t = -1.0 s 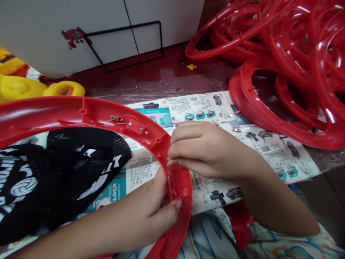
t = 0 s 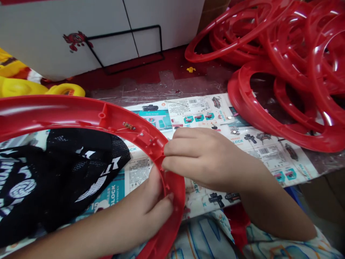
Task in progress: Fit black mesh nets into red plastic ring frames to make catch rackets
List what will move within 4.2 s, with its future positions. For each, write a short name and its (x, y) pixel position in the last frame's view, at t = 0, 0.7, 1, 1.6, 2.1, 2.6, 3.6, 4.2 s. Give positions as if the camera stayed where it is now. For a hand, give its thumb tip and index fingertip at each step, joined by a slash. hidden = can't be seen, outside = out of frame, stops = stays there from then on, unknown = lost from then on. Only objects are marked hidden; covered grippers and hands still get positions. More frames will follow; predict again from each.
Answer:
red plastic ring frame: (73, 193) (73, 196) (72, 200) (76, 199) (70, 192) (65, 184) (43, 173) (40, 184)
left hand: (172, 188)/(182, 159) (169, 167)/(168, 157) (171, 179)/(176, 163) (175, 164)/(177, 163) (168, 171)/(176, 155) (169, 182)/(176, 172) (163, 168)/(168, 155) (156, 163)/(163, 146)
right hand: (170, 158)/(169, 165) (165, 153)/(167, 155) (166, 151)/(166, 158) (166, 145)/(169, 152) (169, 147)/(165, 154) (166, 152)/(167, 161) (159, 176)/(174, 189) (155, 163)/(162, 167)

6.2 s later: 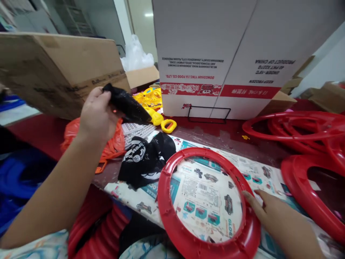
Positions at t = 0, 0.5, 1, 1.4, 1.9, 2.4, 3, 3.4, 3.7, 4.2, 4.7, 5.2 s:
red plastic ring frame: hidden (203, 206) (203, 206) (203, 206) (203, 206) (200, 188) (196, 177) (194, 177) (194, 175) (194, 175) (196, 174) (196, 173)
black mesh net with white logo: (127, 105) (195, 179) (216, 157) (205, 211) (204, 213) (204, 201) (197, 190) (195, 189) (195, 188) stops

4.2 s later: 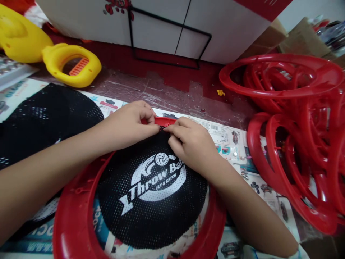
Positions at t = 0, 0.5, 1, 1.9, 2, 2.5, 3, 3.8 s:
red plastic ring frame: (140, 200) (142, 201) (145, 196) (143, 200) (144, 202) (146, 230) outside (170, 220)
black mesh net with white logo: (154, 186) (155, 185) (153, 183) (154, 184) (154, 185) (154, 186) (166, 194) (163, 189)
left hand: (159, 124)/(148, 131) (159, 124)/(148, 129) (158, 125)/(148, 131) (157, 126)/(147, 130) (157, 126)/(147, 130) (156, 125)/(147, 131) (167, 138)/(163, 138) (169, 132)/(163, 139)
right hand: (172, 133)/(165, 133) (178, 128)/(171, 125) (181, 127)/(175, 122) (183, 130)/(176, 123) (183, 130)/(176, 123) (180, 151)/(188, 154) (180, 149)/(181, 152) (181, 135)/(182, 142)

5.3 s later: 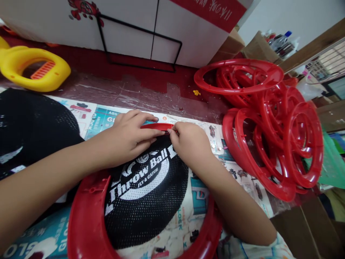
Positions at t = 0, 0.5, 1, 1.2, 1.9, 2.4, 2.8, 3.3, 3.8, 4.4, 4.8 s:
red plastic ring frame: (146, 200) (141, 207) (143, 203) (143, 202) (137, 207) (139, 205) (139, 205) (139, 208) (134, 211) stops
black mesh net with white logo: (143, 184) (142, 188) (142, 186) (142, 186) (134, 190) (136, 187) (136, 186) (135, 189) (132, 193) stops
left hand: (153, 137)/(163, 134) (142, 139)/(143, 131) (154, 140)/(164, 136) (152, 139)/(163, 135) (143, 140)/(150, 135) (145, 142)/(164, 137) (145, 141)/(163, 136) (141, 143)/(161, 139) (153, 145)/(161, 141) (151, 144)/(164, 138) (150, 143)/(164, 138)
right hand: (173, 128)/(174, 132) (165, 139)/(168, 145) (172, 134)/(171, 142) (172, 132)/(173, 140) (167, 144)/(169, 150) (176, 135)/(174, 141) (175, 135)/(175, 139) (175, 142)/(174, 145) (173, 144)/(168, 144) (174, 142)/(169, 141) (174, 141)/(169, 139)

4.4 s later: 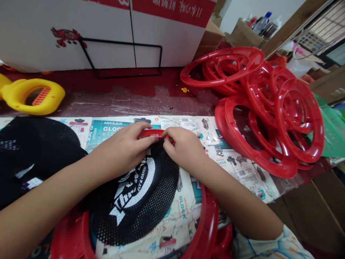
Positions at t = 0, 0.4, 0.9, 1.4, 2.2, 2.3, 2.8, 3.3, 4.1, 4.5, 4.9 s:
red plastic ring frame: (137, 204) (136, 204) (136, 204) (135, 204) (135, 205) (135, 205) (135, 205) (136, 205) (140, 206) (152, 215) (150, 218)
black mesh net with white logo: (134, 188) (134, 188) (134, 187) (134, 186) (133, 187) (133, 187) (133, 187) (134, 187) (131, 181) (139, 194) (139, 197)
left hand: (146, 143)/(157, 136) (145, 142)/(157, 136) (144, 142)/(158, 136) (144, 143)/(158, 135) (143, 142)/(157, 135) (144, 141)/(156, 135) (142, 142)/(157, 135) (144, 141)/(157, 135) (133, 139)/(138, 126) (133, 154)/(134, 140) (147, 144)/(144, 146)
right hand: (167, 138)/(163, 138) (167, 137)/(163, 137) (167, 136)/(162, 134) (167, 135)/(162, 133) (165, 136)/(160, 133) (166, 137)/(160, 133) (165, 134)/(159, 133) (165, 133)/(159, 130) (155, 166)/(164, 162) (160, 169)/(166, 163) (148, 150)/(151, 143)

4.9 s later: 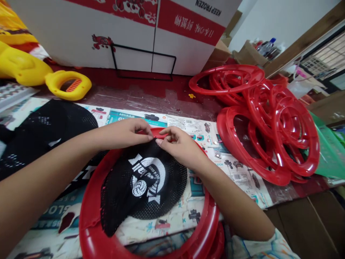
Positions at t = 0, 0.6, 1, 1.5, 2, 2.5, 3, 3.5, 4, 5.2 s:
red plastic ring frame: (150, 200) (144, 194) (143, 194) (143, 194) (143, 195) (144, 193) stops
left hand: (154, 136)/(151, 139) (155, 138)/(152, 139) (155, 137)/(150, 138) (155, 134)/(151, 137) (153, 131)/(149, 138) (154, 134)/(158, 131) (156, 137)/(164, 135) (156, 139)/(165, 136) (156, 141)/(164, 135) (155, 134)/(156, 135)
right hand: (156, 140)/(158, 137) (166, 139)/(164, 141) (168, 138)/(156, 141) (167, 136)/(155, 136) (166, 136)/(157, 136) (171, 134)/(165, 128) (173, 132)/(168, 126) (172, 132)/(168, 126) (173, 131)/(167, 127) (170, 138)/(159, 136)

